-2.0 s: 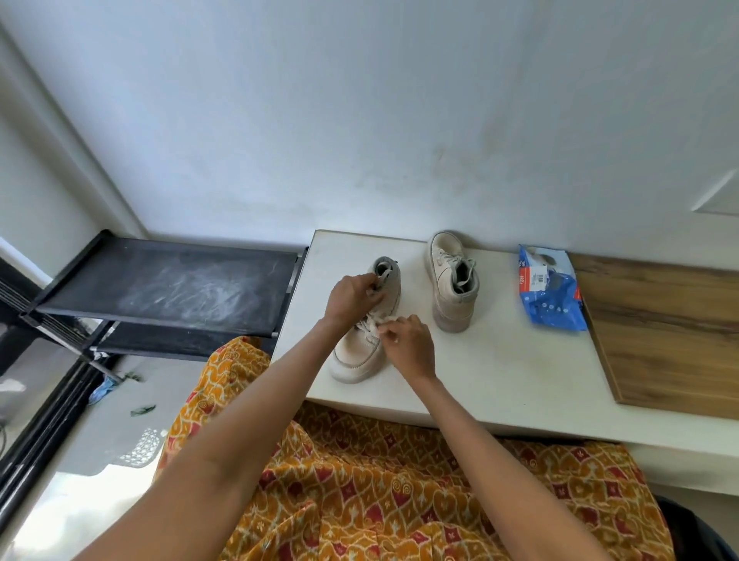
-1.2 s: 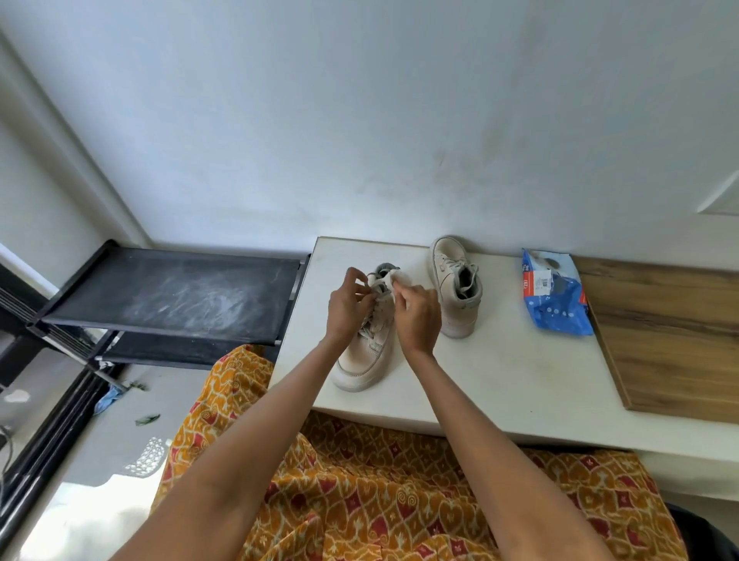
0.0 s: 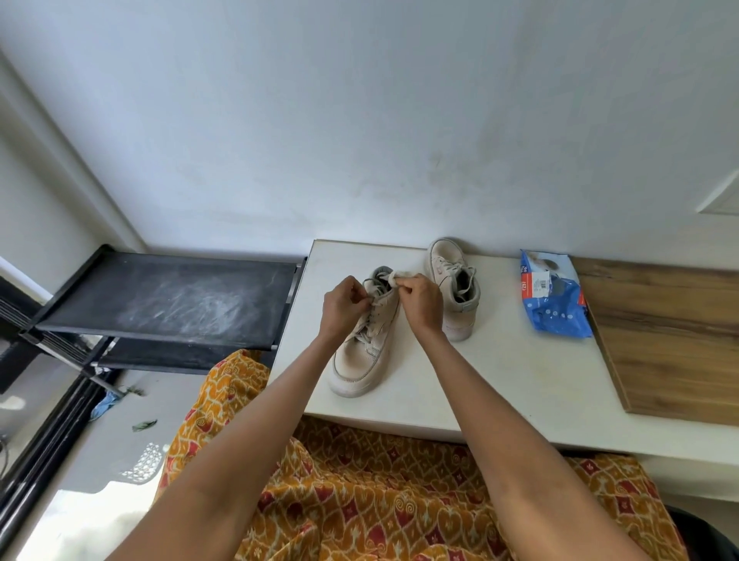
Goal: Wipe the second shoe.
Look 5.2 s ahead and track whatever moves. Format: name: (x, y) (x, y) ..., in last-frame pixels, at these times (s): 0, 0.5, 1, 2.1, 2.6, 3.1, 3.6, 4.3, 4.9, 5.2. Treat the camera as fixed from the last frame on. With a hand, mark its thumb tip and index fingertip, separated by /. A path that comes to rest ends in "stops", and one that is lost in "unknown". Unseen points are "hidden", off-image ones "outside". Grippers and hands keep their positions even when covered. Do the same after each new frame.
beige high-top sneaker: (366, 333) (363, 337) (355, 330) (340, 321) (341, 318) (343, 323) stops
white wet wipe: (397, 279) (381, 325) (399, 272) (365, 270) (361, 266) (371, 279) (355, 307) (358, 296) (343, 309) (375, 277)
left hand: (368, 303)/(362, 298) (386, 292)/(377, 290) (369, 289)/(365, 297) (352, 292)/(339, 269) (338, 289)/(337, 264) (343, 284)/(348, 280) (347, 287)/(353, 283) (346, 292)/(352, 283) (337, 295)/(348, 284) (345, 297)/(341, 296)
right hand: (401, 282)/(397, 277) (384, 337)/(381, 329) (397, 282)/(394, 278) (370, 276)/(371, 278) (371, 276)/(363, 270) (385, 291)/(377, 290) (370, 317)/(358, 315) (377, 310)/(361, 307) (350, 313)/(350, 319) (377, 288)/(370, 282)

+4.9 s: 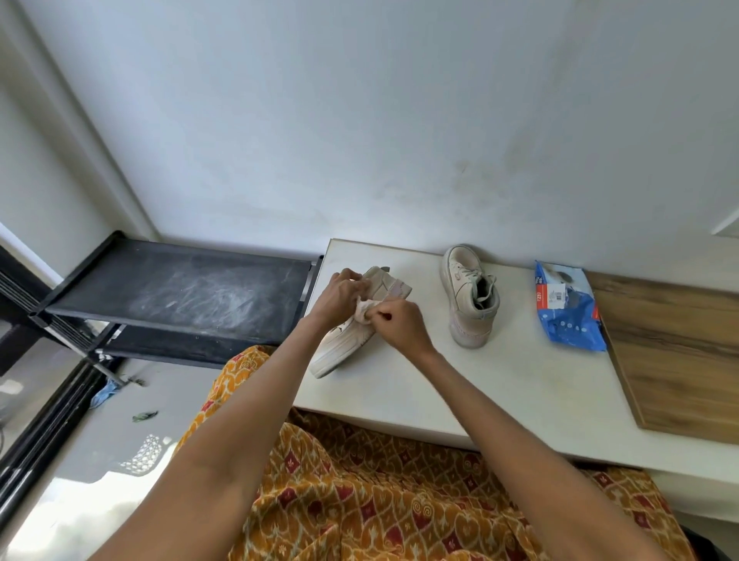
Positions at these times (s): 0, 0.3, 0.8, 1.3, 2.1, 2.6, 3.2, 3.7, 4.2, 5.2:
beige high-top sneaker: (358, 325) (362, 325) (363, 332) (365, 333) (369, 335) (367, 339) (374, 340) (373, 341) (380, 340) (368, 330)
white wet wipe: (365, 310) (397, 280) (369, 309) (383, 290) (381, 319) (381, 293) (414, 287) (385, 296) (402, 279) (374, 271)
left hand: (358, 295)/(368, 285) (366, 298)/(361, 297) (357, 293)/(368, 284) (367, 297)/(375, 285) (369, 300)/(378, 285) (362, 303)/(367, 290) (368, 307)/(374, 283) (371, 298)/(372, 288) (372, 300)/(380, 287) (345, 292)/(344, 291)
right hand: (373, 314)/(372, 320) (398, 291)/(390, 284) (371, 320)/(375, 324) (388, 290)/(389, 293) (386, 327)/(383, 327) (384, 296)/(387, 297) (413, 282)/(411, 284) (387, 306)/(380, 301) (404, 284)/(402, 278) (377, 279)/(374, 274)

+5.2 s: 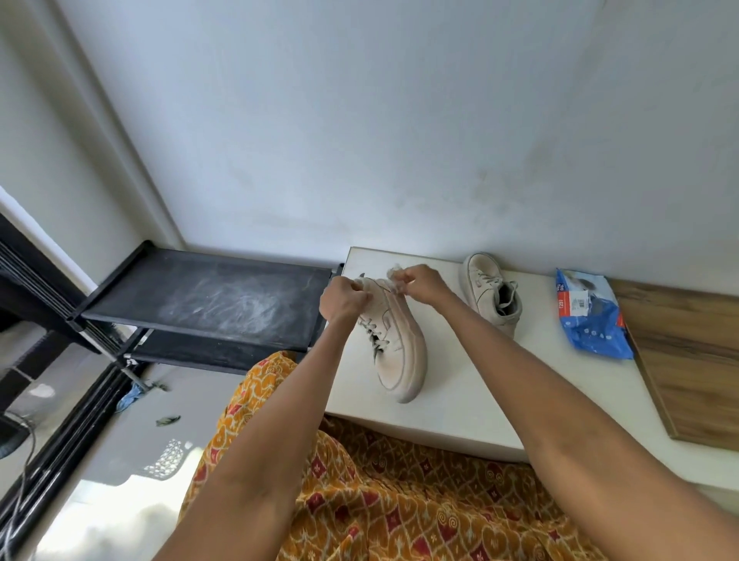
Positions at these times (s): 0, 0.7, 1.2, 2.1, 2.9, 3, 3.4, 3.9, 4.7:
beige high-top sneaker: (390, 335) (395, 332) (390, 336) (380, 341) (387, 334) (390, 333) (397, 337) (406, 343) (410, 339)
white wet wipe: (396, 278) (388, 263) (367, 298) (351, 298) (402, 353) (412, 353) (410, 320) (424, 335) (435, 359)
left hand: (367, 298)/(367, 297) (373, 295)/(369, 297) (364, 298)/(359, 298) (352, 313)/(347, 306) (362, 307)/(356, 280) (363, 304)/(361, 282) (363, 301)/(368, 290) (401, 303)/(405, 300) (385, 311)/(391, 304)
right hand: (398, 286)/(395, 281) (388, 260)/(390, 259) (368, 302)/(369, 302) (364, 299)/(353, 302) (407, 353)/(401, 360) (417, 361)/(408, 366) (421, 323)/(410, 319) (438, 345)/(423, 331) (447, 356)/(437, 356)

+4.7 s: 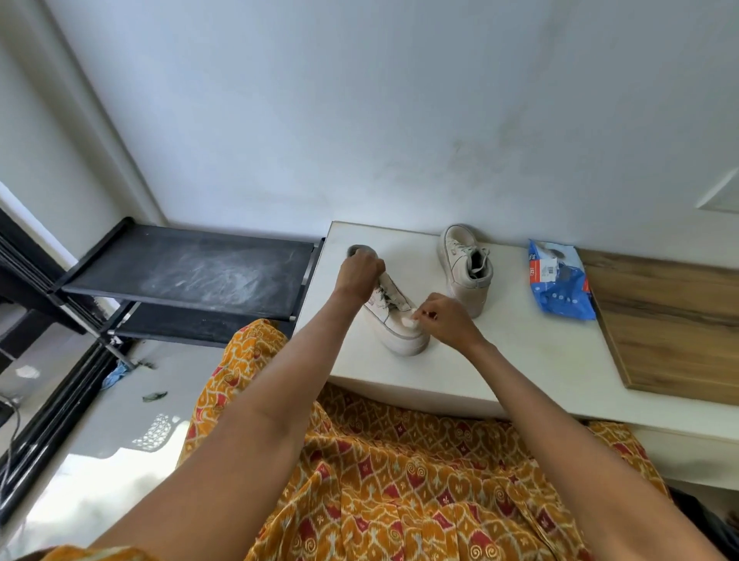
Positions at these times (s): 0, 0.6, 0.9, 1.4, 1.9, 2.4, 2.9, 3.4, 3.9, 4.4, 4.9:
beige high-top sneaker: (387, 303) (382, 300) (375, 290) (367, 290) (376, 281) (371, 284) (373, 276) (388, 280) (394, 277) (400, 276) (404, 278)
white wet wipe: (410, 319) (421, 312) (430, 290) (428, 281) (359, 305) (418, 283) (363, 298) (416, 286) (416, 280) (417, 315) (450, 295)
left hand: (363, 276)/(369, 270) (359, 281)/(363, 274) (357, 269)/(362, 264) (350, 279)/(352, 279) (351, 277)/(350, 279) (343, 286)/(344, 286) (360, 282)/(362, 280) (383, 302)/(386, 299) (395, 298)/(400, 298) (411, 291)/(415, 289) (411, 286)/(415, 287)
right hand: (421, 316)/(412, 317) (429, 313)/(429, 318) (431, 294)/(433, 304) (432, 299)/(431, 281) (359, 311)/(361, 292) (418, 296)/(414, 289) (363, 304)/(362, 306) (419, 288)/(414, 285) (415, 296)/(406, 291) (419, 322)/(412, 325) (454, 304)/(453, 296)

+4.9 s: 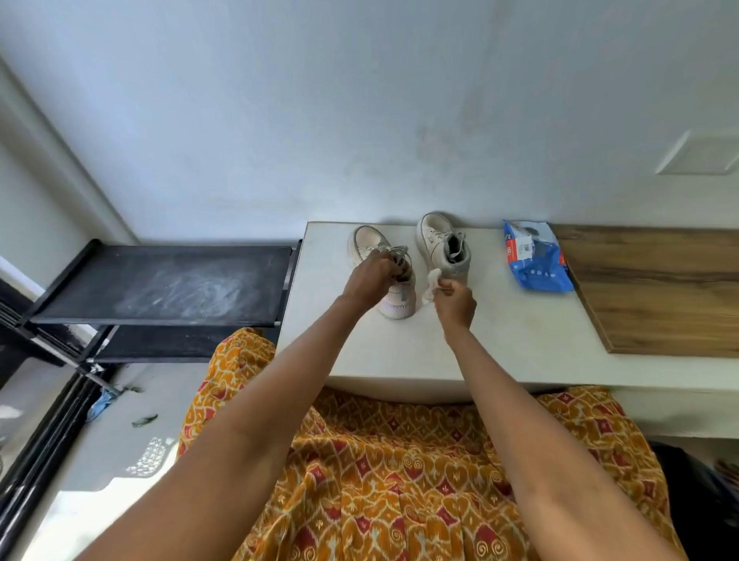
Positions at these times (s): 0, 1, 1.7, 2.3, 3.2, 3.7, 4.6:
white wet wipe: (432, 282) (394, 304) (356, 288) (382, 286) (377, 279) (371, 271) (361, 230)
left hand: (392, 277)/(396, 277) (387, 280)/(392, 279) (350, 291)/(355, 296) (384, 297)/(387, 290) (389, 293)/(390, 282) (383, 284)/(378, 281) (363, 244)/(366, 241)
right hand: (437, 290)/(436, 282) (397, 306)/(397, 307) (395, 282)/(406, 279) (395, 285)/(396, 279) (396, 277)/(398, 275) (396, 276)/(398, 275) (398, 273)/(399, 269)

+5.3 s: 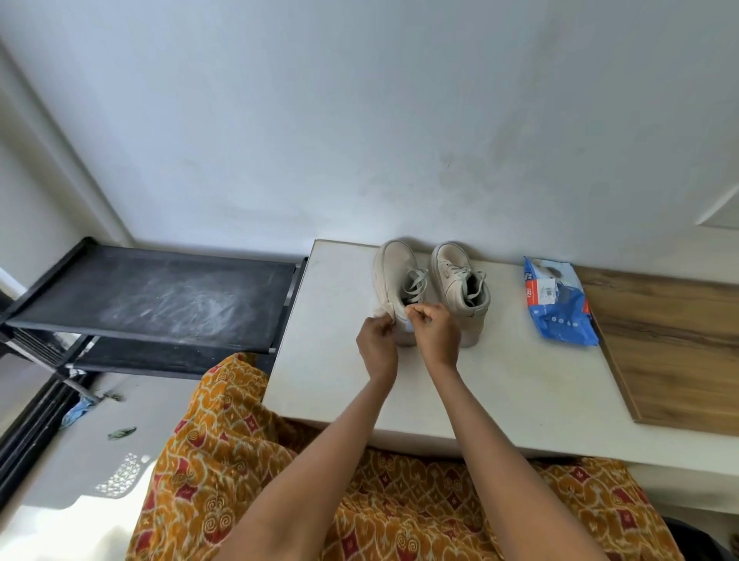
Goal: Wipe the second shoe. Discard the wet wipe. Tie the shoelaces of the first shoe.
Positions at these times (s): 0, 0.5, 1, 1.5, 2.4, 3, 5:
white wet wipe: (382, 313) (385, 316) (396, 328) (422, 340) (652, 421) outside hidden
left hand: (384, 328)/(392, 325) (386, 328)/(382, 314) (397, 338)/(405, 344) (423, 349)/(426, 347) (633, 402)/(651, 428) outside (505, 338)/(517, 343)
right hand: (408, 312)/(408, 309) (408, 311)/(409, 309) (409, 311)/(409, 309) (433, 324)/(430, 310) (651, 427)/(655, 416) outside unknown

